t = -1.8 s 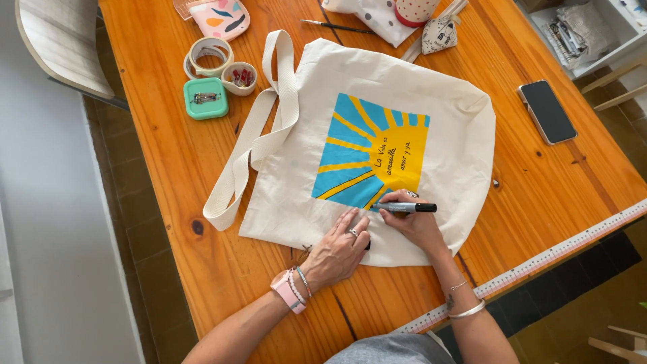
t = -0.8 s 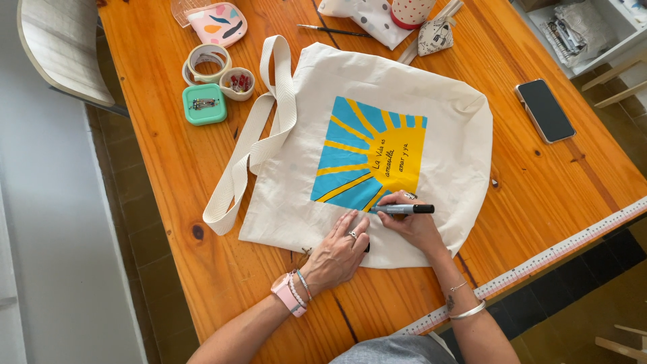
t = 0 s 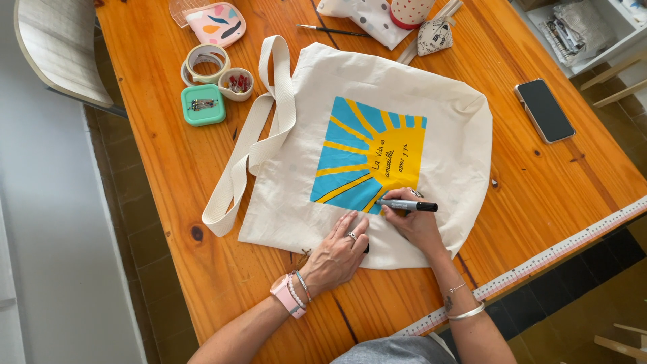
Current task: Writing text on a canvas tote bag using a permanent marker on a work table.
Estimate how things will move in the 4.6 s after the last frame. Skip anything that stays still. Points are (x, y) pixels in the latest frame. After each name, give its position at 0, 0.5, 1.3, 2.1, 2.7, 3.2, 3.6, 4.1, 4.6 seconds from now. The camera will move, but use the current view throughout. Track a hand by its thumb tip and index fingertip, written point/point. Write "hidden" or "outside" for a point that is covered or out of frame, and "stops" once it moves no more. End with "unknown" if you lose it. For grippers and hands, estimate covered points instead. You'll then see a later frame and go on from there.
grey and black permanent marker: (407, 204) (411, 201) (417, 195) (403, 208) (413, 199) (422, 194) (473, 188) (463, 157) (444, 135)
black marker cap: (366, 249) (366, 249) (366, 249) (366, 248) (366, 249) (366, 249) (382, 252) (357, 214) (357, 220)
left hand: (365, 251)/(363, 240) (366, 252)/(363, 240) (366, 251)/(363, 240) (367, 250)/(364, 240) (366, 251)/(363, 240) (366, 251)/(363, 240) (377, 252)/(376, 247) (354, 218)/(354, 210) (357, 220)/(354, 216)
right hand: (380, 209)/(384, 200) (383, 204)/(386, 194) (391, 196)/(393, 188) (376, 216)/(378, 204) (387, 200)/(390, 191) (394, 193)/(397, 184) (448, 181)/(452, 171) (426, 163)/(429, 153) (413, 139)/(415, 135)

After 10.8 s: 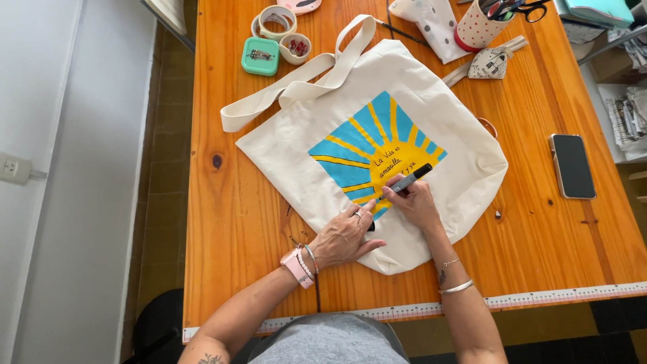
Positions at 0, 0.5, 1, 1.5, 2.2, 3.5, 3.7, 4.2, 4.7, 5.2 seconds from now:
cream canvas tote bag with sun design: (375, 153) (375, 153) (375, 153) (375, 153) (375, 153) (375, 153) (375, 153) (375, 153) (377, 154) (386, 162)
grey and black permanent marker: (406, 181) (404, 183) (403, 183) (407, 181) (410, 190) (443, 176) (452, 174) (444, 189) (529, 98) (434, 50)
black marker cap: (371, 226) (370, 227) (370, 228) (370, 227) (374, 236) (373, 233) (370, 225) (368, 226) (323, 184) (337, 227)
left hand: (387, 243)/(368, 222) (386, 244)/(366, 223) (387, 244)/(368, 222) (386, 244)/(368, 221) (384, 244)/(373, 231) (384, 242)/(372, 230) (383, 234)/(370, 226) (381, 233)/(369, 228) (329, 188)/(322, 183) (345, 234)/(337, 217)
right hand: (382, 190)/(385, 188) (381, 193)/(385, 191) (380, 193)/(384, 191) (383, 191)/(386, 190) (389, 201)/(391, 198) (424, 175)/(416, 177) (452, 171)/(436, 172) (467, 180)/(442, 188) (500, 84)/(501, 80) (416, 44)/(422, 28)

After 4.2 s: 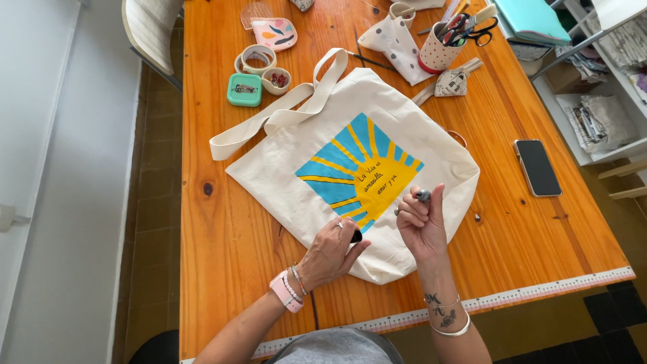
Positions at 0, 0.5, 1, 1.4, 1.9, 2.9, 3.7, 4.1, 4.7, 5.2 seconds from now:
cream canvas tote bag with sun design: (359, 173) (359, 171) (368, 178) (378, 181) (374, 179) (385, 184) stops
grey and black permanent marker: (423, 196) (484, 110) (399, 76) (367, 83) (379, 175) (448, 243) (473, 175) (391, 223) (383, 226) (389, 213)
black marker cap: (356, 237) (311, 202) (328, 243) (306, 220) (301, 196) (310, 201) (337, 254) (340, 247) stops
left hand: (369, 242)/(357, 239) (317, 205)/(310, 201) (336, 249)/(327, 234) (319, 224)/(312, 221) (303, 202)/(306, 195) (306, 198)/(325, 185) (332, 246)/(347, 237) (340, 232)/(355, 224) (344, 226)/(355, 221) (337, 227)/(355, 221)
right hand: (441, 186)/(420, 196) (458, 100)/(458, 97) (383, 71)/(387, 58) (349, 88)/(341, 92) (360, 177)/(356, 181) (441, 234)/(447, 220) (457, 170)/(460, 160) (369, 222)/(373, 207) (369, 222)/(363, 212) (378, 212)/(381, 204)

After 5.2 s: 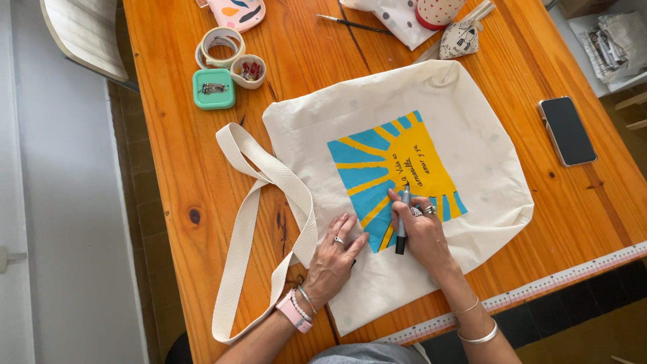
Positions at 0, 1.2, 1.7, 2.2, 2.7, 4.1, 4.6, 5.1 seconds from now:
grey and black permanent marker: (403, 218) (396, 238) (396, 240) (397, 245) (403, 236) (394, 233) (393, 226) (392, 227)
right hand: (391, 218)/(393, 208) (374, 239)/(373, 225) (373, 236)/(381, 229) (373, 242)/(379, 231) (385, 233)/(381, 229) (374, 234)/(371, 222) (371, 226)/(368, 216) (370, 228)/(368, 218)

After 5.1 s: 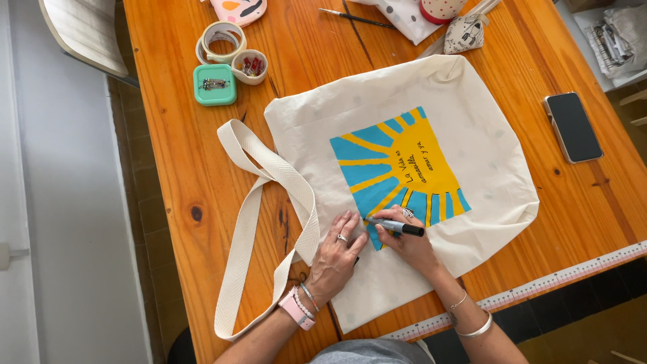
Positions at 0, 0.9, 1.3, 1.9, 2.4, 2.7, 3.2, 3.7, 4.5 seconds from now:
grey and black permanent marker: (395, 225) (396, 223) (395, 224) (396, 223) (403, 221) (403, 219) (427, 209) (409, 213) (409, 212)
right hand: (373, 226)/(371, 216) (376, 228)/(376, 216) (376, 227)/(376, 216) (377, 227)/(376, 215) (381, 223)/(381, 212) (381, 222)/(381, 210) (408, 207)/(403, 201) (389, 218)/(387, 205) (388, 217)/(387, 204)

